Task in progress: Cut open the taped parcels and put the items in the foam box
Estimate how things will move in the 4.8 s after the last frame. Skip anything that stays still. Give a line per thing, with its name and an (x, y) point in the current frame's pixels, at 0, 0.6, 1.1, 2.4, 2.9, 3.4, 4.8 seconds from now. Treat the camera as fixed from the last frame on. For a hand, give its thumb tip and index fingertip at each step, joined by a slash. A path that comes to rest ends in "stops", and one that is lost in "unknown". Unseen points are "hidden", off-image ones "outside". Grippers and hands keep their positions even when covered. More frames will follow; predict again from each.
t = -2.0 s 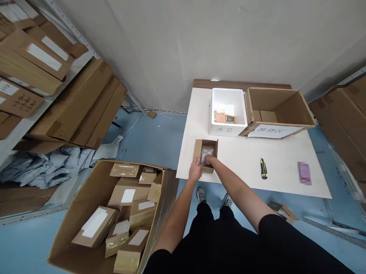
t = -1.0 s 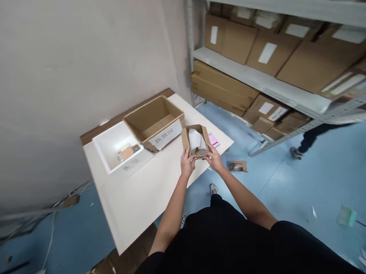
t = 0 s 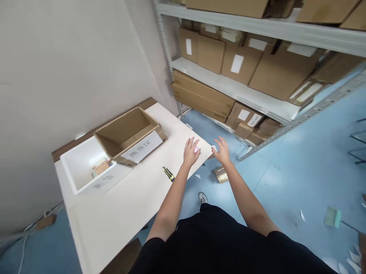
small taped parcel with white label: outside outside outside outside outside outside (137, 192)
left hand: (199, 150)/(199, 141) (102, 218)/(92, 212) outside outside outside outside (140, 203)/(131, 188)
right hand: (213, 148)/(213, 141) (118, 203)/(109, 195) outside outside outside outside (167, 180)/(165, 171)

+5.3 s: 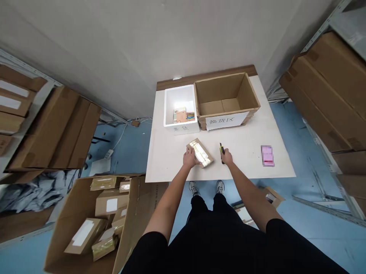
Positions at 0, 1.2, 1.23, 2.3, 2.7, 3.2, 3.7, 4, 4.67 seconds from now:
small taped parcel with white label: (201, 153) (201, 153) (201, 153) (191, 154) stops
black and yellow utility knife: (222, 152) (209, 163) (210, 163) (209, 151) (210, 158) stops
left hand: (202, 164)/(195, 147) (200, 161)/(196, 148) (200, 162)/(196, 148) (199, 165)/(202, 155) (200, 165)/(201, 152) (200, 158)/(201, 148) (201, 156)/(200, 146) stops
right hand: (220, 152)/(222, 150) (211, 169)/(207, 160) (213, 170)/(209, 162) (208, 151)/(209, 150) (209, 158)/(212, 161) (215, 159)/(214, 165) (211, 163)/(211, 158) (211, 163)/(212, 158) (207, 160)/(213, 159)

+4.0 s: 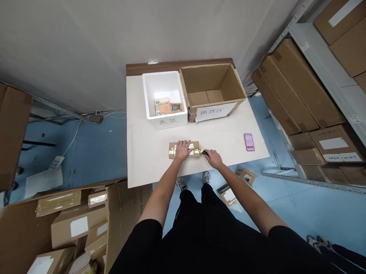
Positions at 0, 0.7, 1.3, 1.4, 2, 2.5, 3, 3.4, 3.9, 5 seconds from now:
small taped parcel with white label: (184, 150) (185, 151) (195, 150) (196, 150) (182, 147) stops
black and yellow utility knife: (204, 153) (205, 151) (199, 131) (202, 132) (198, 136) (198, 137) (201, 149) stops
left hand: (194, 150)/(191, 140) (193, 147)/(190, 142) (193, 156)/(188, 147) (195, 156)/(194, 147) (192, 157)/(188, 147) (192, 157)/(192, 148) (192, 159)/(191, 147) (192, 159)/(191, 146) (193, 159)/(190, 145) (191, 150)/(187, 140)
right hand: (204, 155)/(204, 150) (200, 153)/(205, 151) (194, 135)/(200, 133) (196, 135)/(202, 133) (193, 143)/(199, 138) (195, 140)/(197, 139) (199, 150)/(203, 153) (198, 151)/(204, 154) (199, 150)/(204, 155) (202, 151)/(199, 152)

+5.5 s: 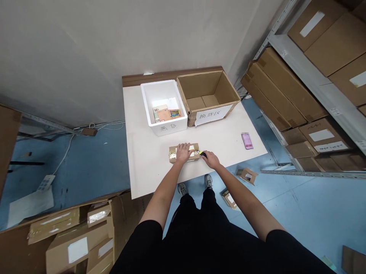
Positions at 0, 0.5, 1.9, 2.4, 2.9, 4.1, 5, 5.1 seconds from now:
small taped parcel with white label: (184, 153) (185, 154) (178, 157) (190, 152) (181, 153) (184, 151) stops
black and yellow utility knife: (203, 155) (205, 155) (192, 152) (205, 155) (193, 155) (181, 143) (195, 155) (198, 157)
left hand: (193, 149)/(191, 143) (194, 150)/(191, 144) (174, 164)/(168, 154) (187, 159)/(180, 151) (178, 158)/(170, 148) (189, 160)/(177, 145) stops
right hand: (202, 156)/(202, 153) (205, 157)/(206, 155) (189, 149)/(189, 151) (201, 150)/(202, 153) (188, 152)/(190, 154) (180, 144)/(182, 143) (192, 162)/(195, 159) (196, 163)/(197, 160)

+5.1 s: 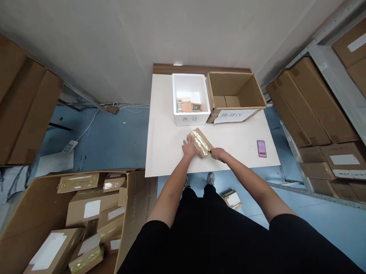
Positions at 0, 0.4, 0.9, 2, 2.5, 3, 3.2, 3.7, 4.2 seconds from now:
black and yellow utility knife: (212, 153) (223, 149) (216, 141) (215, 146) (218, 148) (216, 146) (215, 149) (216, 149) hidden
left hand: (202, 153)/(194, 137) (205, 151)/(195, 138) (207, 149)/(200, 139) (207, 154)/(207, 145) (207, 153)/(207, 146) (205, 148)/(205, 137) (206, 144)/(206, 137) stops
right hand: (209, 157)/(210, 156) (218, 148)/(221, 148) (210, 142)/(214, 139) (215, 146)/(216, 149) (216, 148)/(218, 151) (218, 146)/(215, 149) (215, 150)/(213, 148) (215, 151)/(215, 148) unknown

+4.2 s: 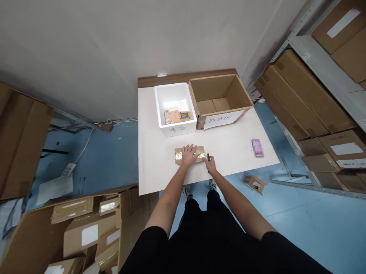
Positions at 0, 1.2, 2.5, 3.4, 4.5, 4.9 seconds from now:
black and yellow utility knife: hidden (204, 139) (205, 153) (206, 152) (206, 156) (205, 157)
left hand: (199, 153)/(197, 145) (193, 160)/(195, 152) (192, 161)/(192, 151) (192, 161)/(193, 150) (195, 153)/(193, 145) (195, 153)/(193, 146)

